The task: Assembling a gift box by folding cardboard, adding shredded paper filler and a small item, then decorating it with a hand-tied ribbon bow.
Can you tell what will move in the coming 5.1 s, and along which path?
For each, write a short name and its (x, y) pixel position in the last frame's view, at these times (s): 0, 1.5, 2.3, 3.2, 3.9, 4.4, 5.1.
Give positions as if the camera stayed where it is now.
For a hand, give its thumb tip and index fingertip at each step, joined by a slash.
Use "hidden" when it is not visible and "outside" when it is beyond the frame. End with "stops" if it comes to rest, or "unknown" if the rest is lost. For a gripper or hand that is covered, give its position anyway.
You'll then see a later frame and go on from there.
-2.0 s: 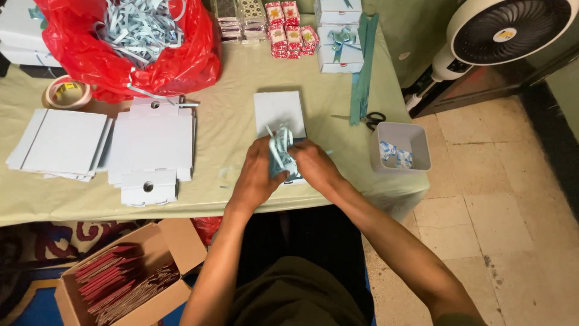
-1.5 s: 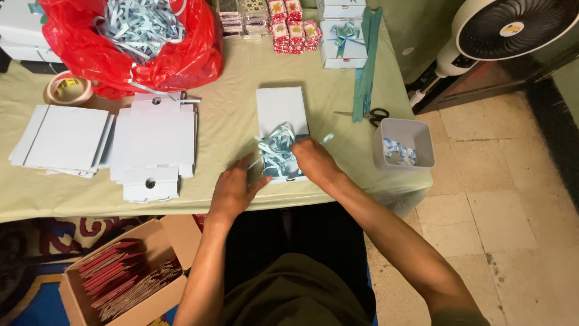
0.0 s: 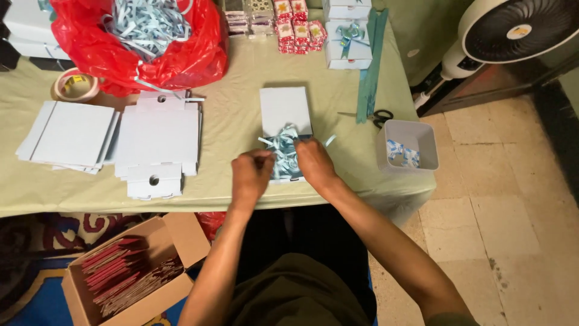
bunch of light blue shredded paper: (284, 153) (295, 143) (296, 157) (286, 161) stops
left hand: (274, 158)/(274, 155) (315, 169)/(293, 143) (296, 155)/(284, 138) (284, 153)/(279, 146) (277, 162)/(277, 159) (285, 161)/(285, 156) (285, 161)/(287, 149)
right hand: (303, 151)/(298, 148) (281, 170)/(279, 157) (317, 172)/(322, 151) (297, 165)/(294, 147) (297, 160)/(295, 153) (302, 158)/(298, 154) (298, 169)/(291, 151)

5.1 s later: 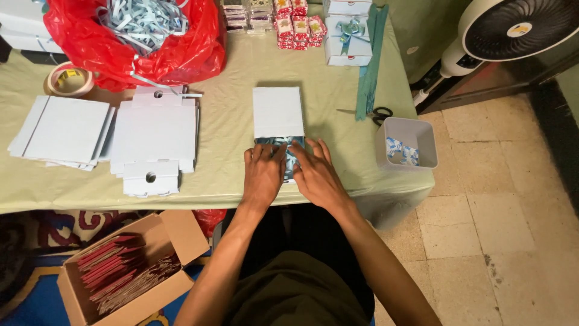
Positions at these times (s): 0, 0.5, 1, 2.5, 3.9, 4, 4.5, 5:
left hand: (283, 158)/(286, 146) (283, 161)/(285, 148) (286, 162)/(278, 137) (292, 182)/(280, 156) (260, 167)/(261, 161) (262, 167)/(262, 159) (266, 159)/(271, 159) (276, 158)/(276, 146)
right hand: (296, 167)/(289, 148) (284, 164)/(286, 142) (287, 170)/(290, 146) (279, 206)/(280, 155) (269, 212)/(268, 166) (271, 212)/(270, 167) (272, 203)/(273, 168) (278, 192)/(277, 157)

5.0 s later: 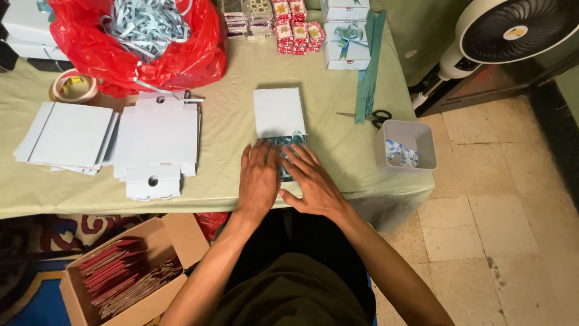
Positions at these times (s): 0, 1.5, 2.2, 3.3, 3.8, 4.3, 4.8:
left hand: (277, 161)/(277, 149) (298, 174)/(291, 160) (303, 181)/(291, 159) (300, 183)/(295, 171) (295, 175)/(292, 161) (276, 161)/(268, 152) (283, 164)/(280, 160)
right hand: (279, 194)/(278, 159) (284, 193)/(291, 146) (288, 189)/(293, 142) (293, 197)/(298, 163) (295, 195)/(298, 159) (283, 198)/(284, 165) (279, 196)/(283, 165)

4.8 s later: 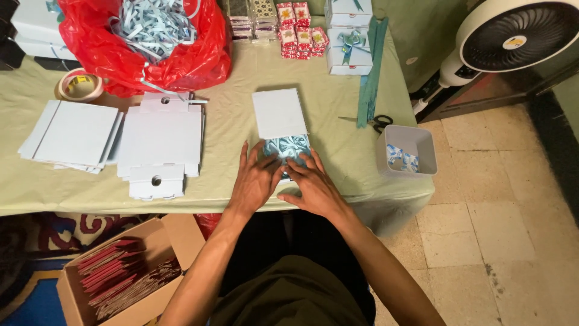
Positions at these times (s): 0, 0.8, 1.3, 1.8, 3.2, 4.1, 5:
bunch of light blue shredded paper: (287, 152) (282, 164) stops
small clear case with dark patterned contents: (263, 9) (263, 9) (263, 9) (263, 9) outside (285, 118) (284, 155)
left hand: (285, 167)/(282, 163) (288, 182)/(262, 149) (286, 179)/(260, 146) (281, 166)/(251, 144) (239, 139)/(235, 135) (259, 141)/(256, 135) (275, 147)/(276, 142)
right hand: (281, 199)/(285, 168) (308, 163)/(310, 150) (297, 168)/(308, 151) (301, 156)/(308, 145) (236, 33)/outside (270, 141)/(294, 100) (294, 176)/(295, 144)

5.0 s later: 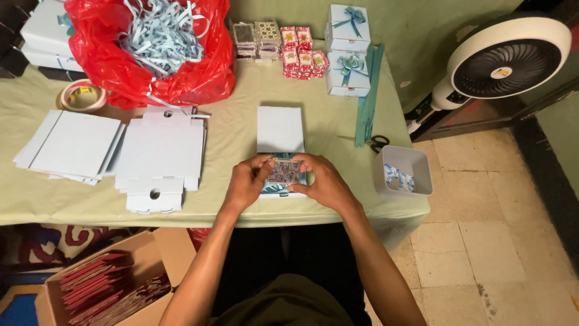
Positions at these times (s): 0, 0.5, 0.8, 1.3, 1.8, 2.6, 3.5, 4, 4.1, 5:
bunch of light blue shredded paper: (280, 187) (280, 187) (280, 187) (280, 187) (280, 187) (280, 179) (294, 164) (294, 164) (295, 163) (292, 171)
small clear case with dark patterned contents: (284, 171) (286, 168) (280, 165) stops
left hand: (275, 163)/(277, 159) (267, 166)/(267, 154) (266, 166)/(265, 154) (267, 168)/(266, 160) (270, 169)/(267, 167) (273, 170)/(266, 165) (306, 185)/(306, 175) (316, 193)/(302, 178) (313, 197)/(300, 180) (299, 205)/(301, 175)
right hand: (294, 192)/(295, 161) (296, 185)/(297, 156) (290, 182)/(290, 155) (284, 175)/(291, 165) (285, 175)/(290, 168) (281, 189)/(280, 175) (313, 184)/(314, 177) (306, 185)/(306, 178) (301, 189)/(301, 181) (291, 195)/(295, 186)

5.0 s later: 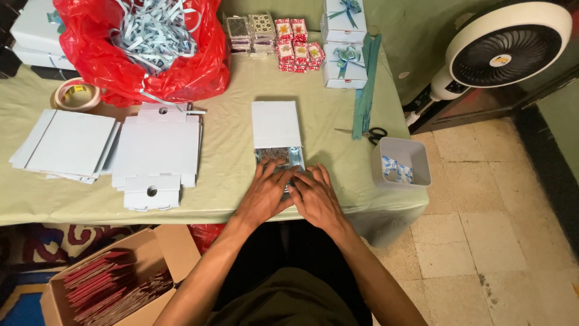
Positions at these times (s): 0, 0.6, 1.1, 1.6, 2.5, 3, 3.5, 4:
bunch of light blue shredded paper: (289, 166) (280, 174) stops
left hand: (297, 199)/(298, 169) (282, 195)/(275, 182) (281, 192)/(272, 188) (279, 196)/(270, 187) (288, 186)/(277, 160) (291, 186)/(266, 145) stops
right hand: (289, 189)/(293, 180) (290, 196)/(286, 178) (292, 195)/(293, 180) (295, 198)/(294, 177) (299, 135)/(307, 130) (277, 73)/(288, 51) (280, 67)/(282, 58) (281, 62)/(285, 50)

